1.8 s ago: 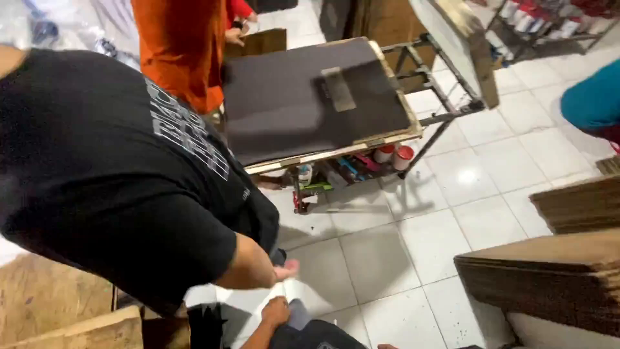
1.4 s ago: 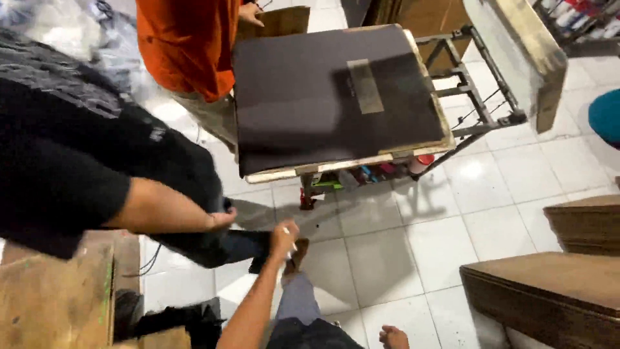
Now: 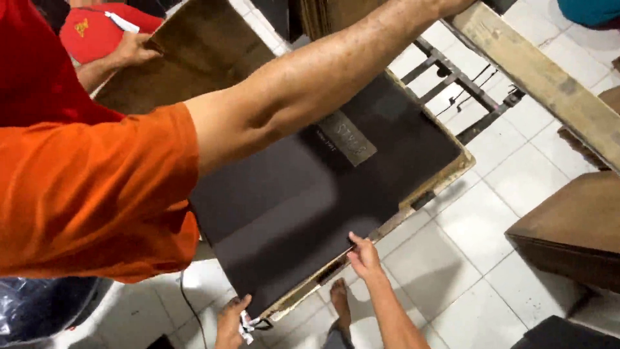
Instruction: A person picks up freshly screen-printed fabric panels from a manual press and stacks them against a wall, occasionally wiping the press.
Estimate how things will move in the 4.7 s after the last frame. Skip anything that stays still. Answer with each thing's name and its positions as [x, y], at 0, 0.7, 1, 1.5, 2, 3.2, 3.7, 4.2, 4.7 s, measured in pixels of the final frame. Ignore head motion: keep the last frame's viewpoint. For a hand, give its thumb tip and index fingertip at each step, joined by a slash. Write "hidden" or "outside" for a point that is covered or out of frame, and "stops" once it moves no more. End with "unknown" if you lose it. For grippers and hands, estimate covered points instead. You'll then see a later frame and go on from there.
black printed fabric panel on board: [325, 189] [407, 301] outside outside outside outside outside outside outside
white cloth with black strap: [249, 327] outside outside outside hidden hidden outside outside outside
left hand: [251, 294]/[246, 305] outside outside outside outside outside outside outside outside
right hand: [349, 234]/[354, 236] outside outside outside outside outside outside outside outside

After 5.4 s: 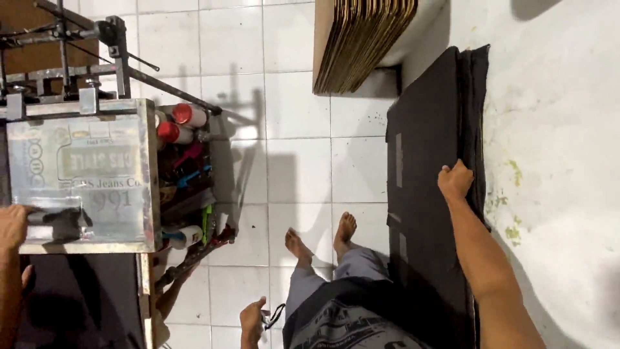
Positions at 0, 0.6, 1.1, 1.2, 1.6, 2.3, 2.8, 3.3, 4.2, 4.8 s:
black printed fabric panel on board: [426, 165] [423, 164] [425, 156] [430, 149] stops
black printed fabric panel on board: [77, 299] [77, 299] [77, 299] [77, 299] [77, 299] [77, 299] [77, 299] [77, 299] outside [187, 287]
white cloth with black strap: [269, 316] [269, 317] [272, 311] [272, 311] [270, 310] [266, 330] [256, 341] outside outside hidden
left hand: [266, 297]/[268, 304] [263, 297]/[266, 304] [270, 291]/[271, 297] [272, 291]/[273, 296] [269, 290]/[269, 295] [264, 310]/[265, 316] [251, 321]/[254, 328] outside outside outside
right hand: [445, 166]/[457, 161] [447, 166]/[453, 167] [437, 185]/[457, 173] [414, 219]/[432, 207] [430, 243]/[456, 231] [428, 241]/[459, 228] [431, 240]/[459, 227] [390, 237]/[413, 222] [113, 291]/[110, 283] [269, 302]/[268, 287]

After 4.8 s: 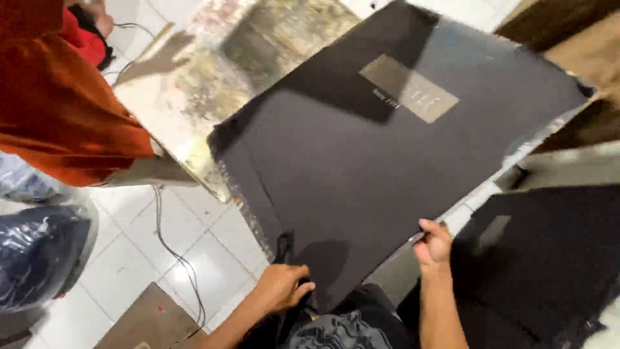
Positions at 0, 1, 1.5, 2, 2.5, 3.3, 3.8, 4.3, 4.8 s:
black printed fabric panel on board: [387, 155] [573, 242] [526, 224] [462, 247] [409, 212] [419, 201] [421, 206] [443, 213] [435, 235]
white cloth with black strap: hidden [292, 203] [306, 212] [325, 223] [340, 203] [389, 213] [411, 217] [445, 208] [446, 175]
left hand: [311, 285]/[305, 279] [330, 182]/[324, 186] [355, 213]/[371, 202] [361, 237]/[371, 234] [369, 224]/[370, 223] [418, 198]/[414, 198] [428, 207]/[420, 206] [487, 183]/[457, 195] [461, 156]/[458, 152]
right hand: [421, 223]/[429, 212] outside outside [596, 253]/[594, 251] [517, 214]/[513, 217] [391, 207]/[408, 204] [404, 246]/[410, 243] [411, 262]/[449, 261] [425, 287]/[438, 277]

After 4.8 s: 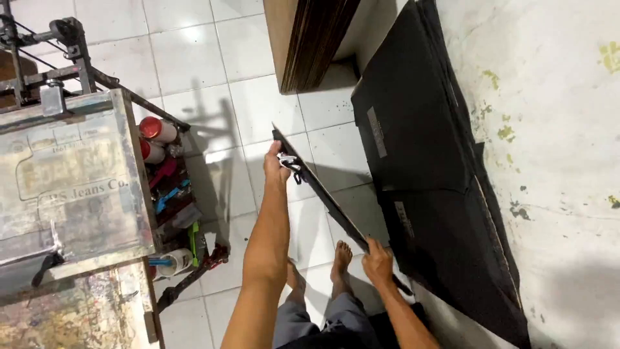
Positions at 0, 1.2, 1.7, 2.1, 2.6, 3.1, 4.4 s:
black printed fabric panel on board: [334, 208] [363, 216] [430, 231] [449, 244] [452, 245] [452, 242] [461, 246]
white cloth with black strap: [290, 165] [269, 192] [235, 301] [230, 295] [234, 308] [239, 309] [439, 248]
left hand: [281, 142]/[277, 140] [270, 180]/[251, 169] [245, 276]/[229, 270] [237, 271]/[221, 264] [241, 279]/[231, 283] [247, 280]/[228, 275] [434, 246]/[434, 228]
right hand: [368, 253]/[367, 236] [387, 243]/[390, 234] [456, 273]/[457, 264] [473, 283]/[473, 275] [472, 278]/[476, 272] [481, 279]/[487, 275] [466, 247]/[457, 239]

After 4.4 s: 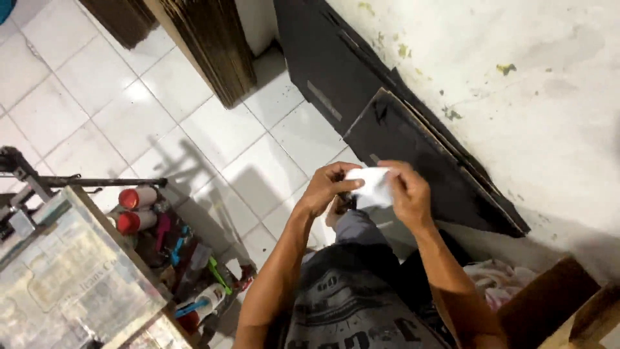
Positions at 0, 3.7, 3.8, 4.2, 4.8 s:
white cloth with black strap: [370, 186] outside outside [463, 194] [457, 136]
left hand: [364, 187]/[361, 171] [378, 66]/[392, 68] [349, 61]/[359, 60] [288, 58]/[288, 56] [362, 46]/[361, 42]

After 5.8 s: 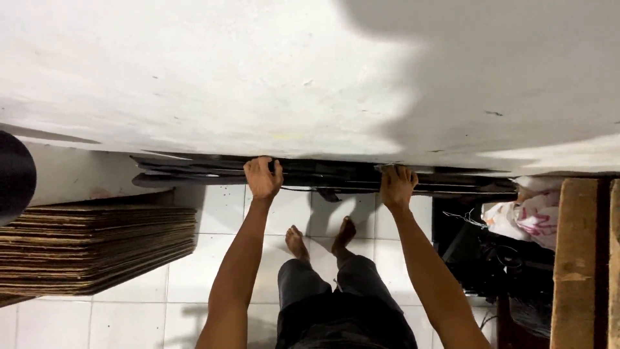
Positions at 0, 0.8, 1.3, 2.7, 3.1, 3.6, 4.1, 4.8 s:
black printed fabric panel on board: [412, 186] [411, 181] [402, 193] [399, 192] [396, 192] stops
left hand: [277, 160]/[271, 162] [286, 183]/[274, 182] [281, 186]/[262, 182] [280, 183]/[253, 172] [277, 176]/[254, 170] [272, 181]/[252, 177] [260, 165]/[262, 164] [258, 153]/[258, 156]
right hand: [387, 172]/[386, 172] [363, 191]/[367, 187] [376, 201]/[383, 194] [366, 185]/[368, 187] [370, 201]/[374, 200] [390, 203]/[397, 195] [392, 199]/[399, 189] [389, 197]/[391, 190]

